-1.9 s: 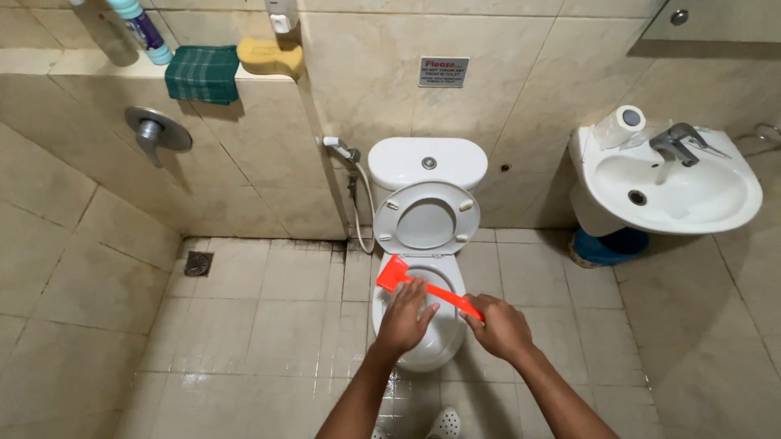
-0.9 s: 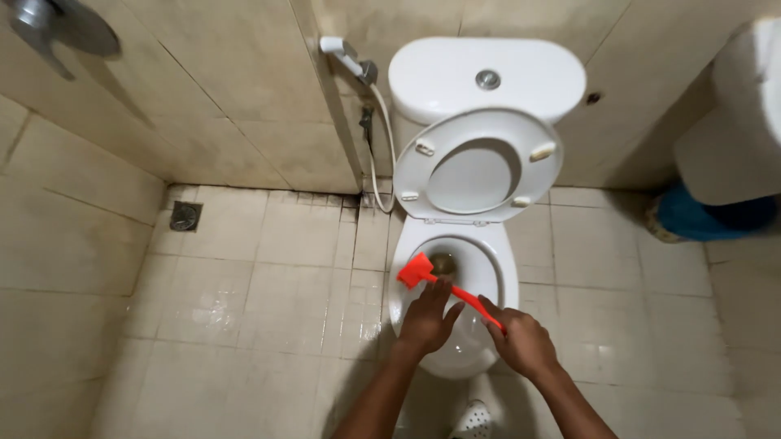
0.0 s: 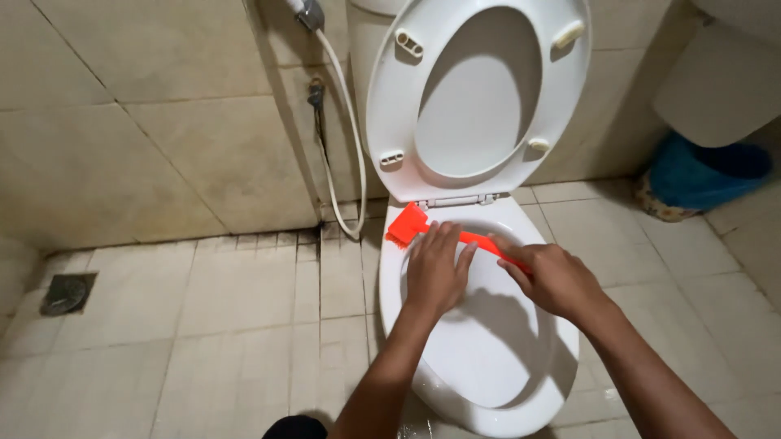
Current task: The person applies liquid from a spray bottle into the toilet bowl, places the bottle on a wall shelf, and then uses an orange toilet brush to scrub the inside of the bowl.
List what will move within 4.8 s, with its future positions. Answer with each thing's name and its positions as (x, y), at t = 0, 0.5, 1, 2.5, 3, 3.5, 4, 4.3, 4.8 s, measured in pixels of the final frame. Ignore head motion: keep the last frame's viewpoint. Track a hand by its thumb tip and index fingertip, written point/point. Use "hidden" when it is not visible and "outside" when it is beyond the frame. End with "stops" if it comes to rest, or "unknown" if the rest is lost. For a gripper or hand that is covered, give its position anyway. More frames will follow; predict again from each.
orange toilet brush: (464, 238) (459, 264) (458, 241) (436, 240) (436, 250) (437, 248) (435, 271) (433, 259) (436, 244)
left hand: (473, 248)/(457, 227) (465, 276)/(453, 253) (452, 238)/(452, 224) (437, 246)/(430, 228) (438, 257)/(431, 238) (435, 257)/(431, 235) (432, 282)/(426, 258) (429, 267)/(424, 244) (433, 251)/(428, 231)
right hand: (503, 265)/(504, 259) (496, 304)/(485, 265) (483, 279)/(477, 247) (471, 279)/(463, 246) (475, 289)/(461, 254) (475, 288)/(465, 253) (470, 312)/(460, 274) (466, 298)/(462, 266) (466, 283)/(460, 251)

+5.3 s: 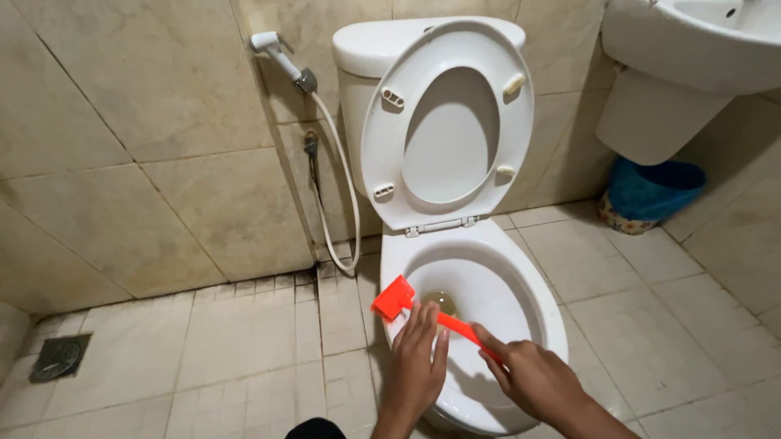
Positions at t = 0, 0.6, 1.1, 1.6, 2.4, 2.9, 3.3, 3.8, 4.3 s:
orange toilet brush: (441, 318) (443, 299) (457, 334) (455, 315) (465, 335) (491, 366) (465, 330) (473, 348) (450, 309)
left hand: (445, 333)/(435, 306) (446, 309)/(437, 288) (466, 355)/(447, 323) (461, 328)/(447, 303) (472, 352)/(457, 323) (503, 395)/(478, 357) (472, 349)/(454, 316) (481, 372)/(460, 339) (458, 326)/(440, 298)
right hand: (486, 359)/(472, 322) (482, 330)/(469, 299) (508, 370)/(488, 333) (496, 351)/(480, 314) (515, 371)/(497, 334) (558, 402)/(531, 363) (513, 367)/(493, 330) (530, 380)/(510, 346) (498, 343)/(476, 310)

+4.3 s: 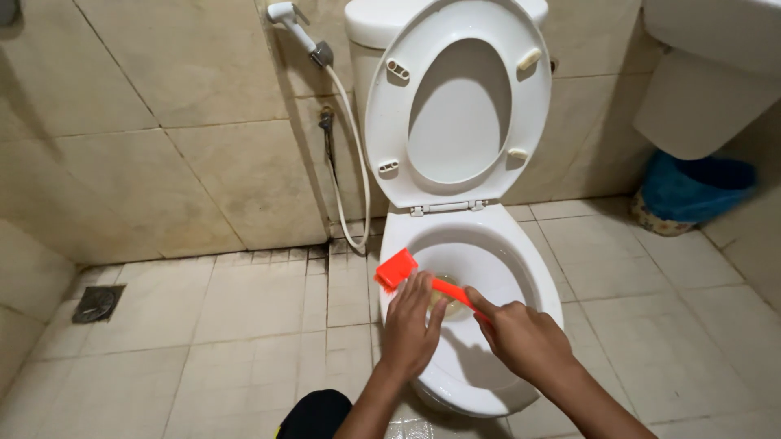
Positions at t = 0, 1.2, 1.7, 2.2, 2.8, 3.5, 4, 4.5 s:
orange toilet brush: (437, 284) (454, 287) (448, 269) (462, 299) (464, 300) (466, 303) (459, 285) (471, 309)
left hand: (443, 301)/(429, 273) (469, 298)/(439, 282) (464, 278)/(434, 263) (480, 311)/(446, 294) (483, 314)/(450, 296) (483, 314)/(450, 298) (474, 296)/(443, 281) (491, 322)/(454, 303)
right hand: (482, 321)/(464, 287) (511, 299)/(481, 277) (502, 276)/(476, 255) (522, 303)/(487, 282) (525, 307)/(497, 284) (526, 307)/(493, 286) (515, 292)/(486, 272) (531, 317)/(496, 291)

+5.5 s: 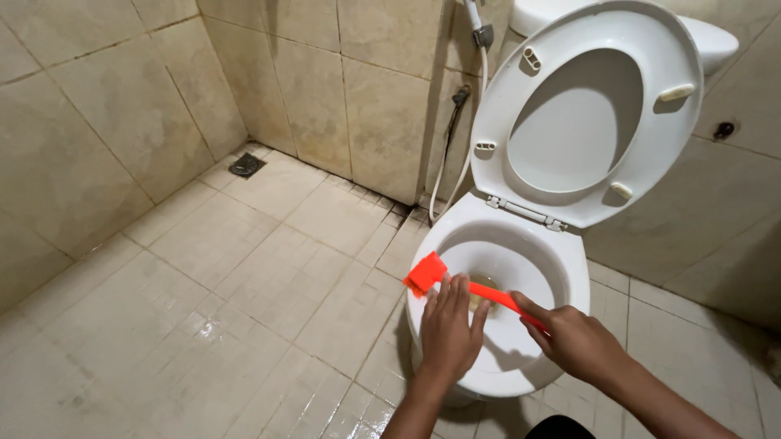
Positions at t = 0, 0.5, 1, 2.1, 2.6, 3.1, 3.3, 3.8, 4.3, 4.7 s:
orange toilet brush: (475, 288) (474, 254) (479, 245) (510, 251) (557, 285) (572, 318) (570, 300) (568, 282) (585, 385) (584, 364)
left hand: (486, 303)/(463, 276) (483, 266)/(466, 244) (487, 257)/(472, 234) (515, 259)/(510, 237) (562, 294)/(561, 270) (570, 333)/(580, 308) (569, 313)/(573, 289) (569, 290)/(571, 272) (578, 406)/(589, 374) (580, 371)/(590, 357)
right hand: (529, 329)/(506, 288) (517, 297)/(506, 263) (517, 288)/(509, 255) (519, 293)/(531, 270) (556, 328)/(575, 308) (566, 360)/(590, 342) (562, 334)/(581, 317) (561, 307)/(579, 293) outside/(609, 418) (575, 412)/(602, 393)

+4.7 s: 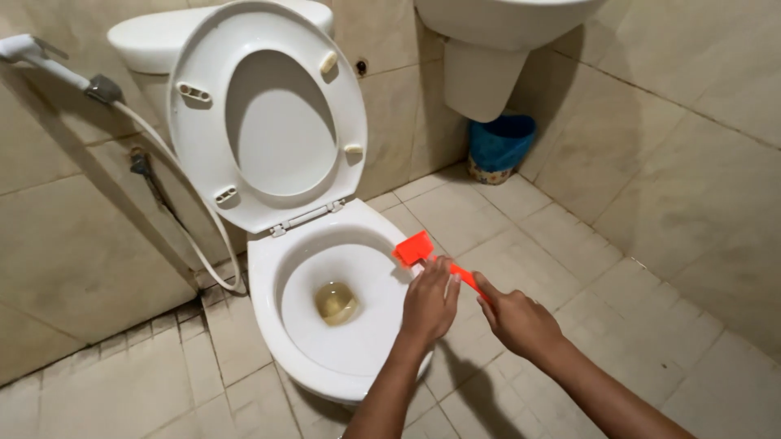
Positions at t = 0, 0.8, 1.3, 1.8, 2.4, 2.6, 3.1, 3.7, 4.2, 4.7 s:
orange toilet brush: (454, 270) (461, 280) (467, 283) (456, 272) (448, 262) (447, 265) (462, 279) (480, 305) (471, 304) (474, 335)
left hand: (457, 277)/(450, 261) (465, 294)/(453, 269) (469, 305)/(454, 272) (460, 283)/(445, 261) (451, 270)/(437, 251) (450, 272)/(436, 255) (469, 294)/(448, 270) (484, 330)/(456, 297) (475, 326)/(449, 296) (480, 368)/(444, 333)
right hand: (480, 302)/(476, 274) (507, 323)/(491, 283) (535, 321)/(502, 291) (523, 309)/(485, 280) (507, 301)/(479, 274) (510, 303)/(478, 278) (535, 312)/(493, 284) (560, 330)/(512, 299) (546, 329)/(497, 297) (559, 358)/(517, 330)

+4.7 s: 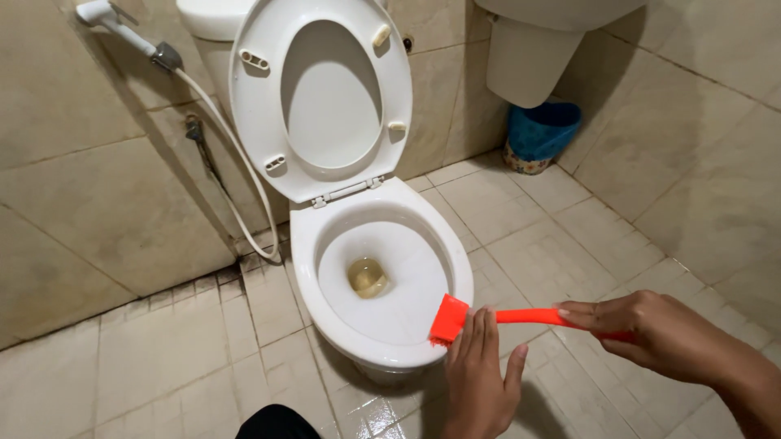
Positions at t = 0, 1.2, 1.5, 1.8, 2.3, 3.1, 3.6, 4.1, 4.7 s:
orange toilet brush: (517, 316) (471, 305) (457, 313) (436, 310) (428, 312) (405, 299) (426, 303) (402, 282) (403, 274)
left hand: (522, 347)/(486, 311) (487, 333)/(458, 299) (476, 337)/(449, 304) (454, 325)/(431, 299) (449, 326)/(429, 302) (415, 304)/(406, 291) (436, 312)/(423, 296) (416, 281)/(407, 282) (422, 272)/(414, 273)
right hand: (606, 346)/(563, 316) (530, 327)/(490, 300) (512, 333)/(469, 306) (488, 330)/(452, 306) (483, 332)/(449, 309) (448, 320)/(423, 301) (474, 316)/(440, 302) (445, 294)/(423, 287) (457, 282)/(430, 271)

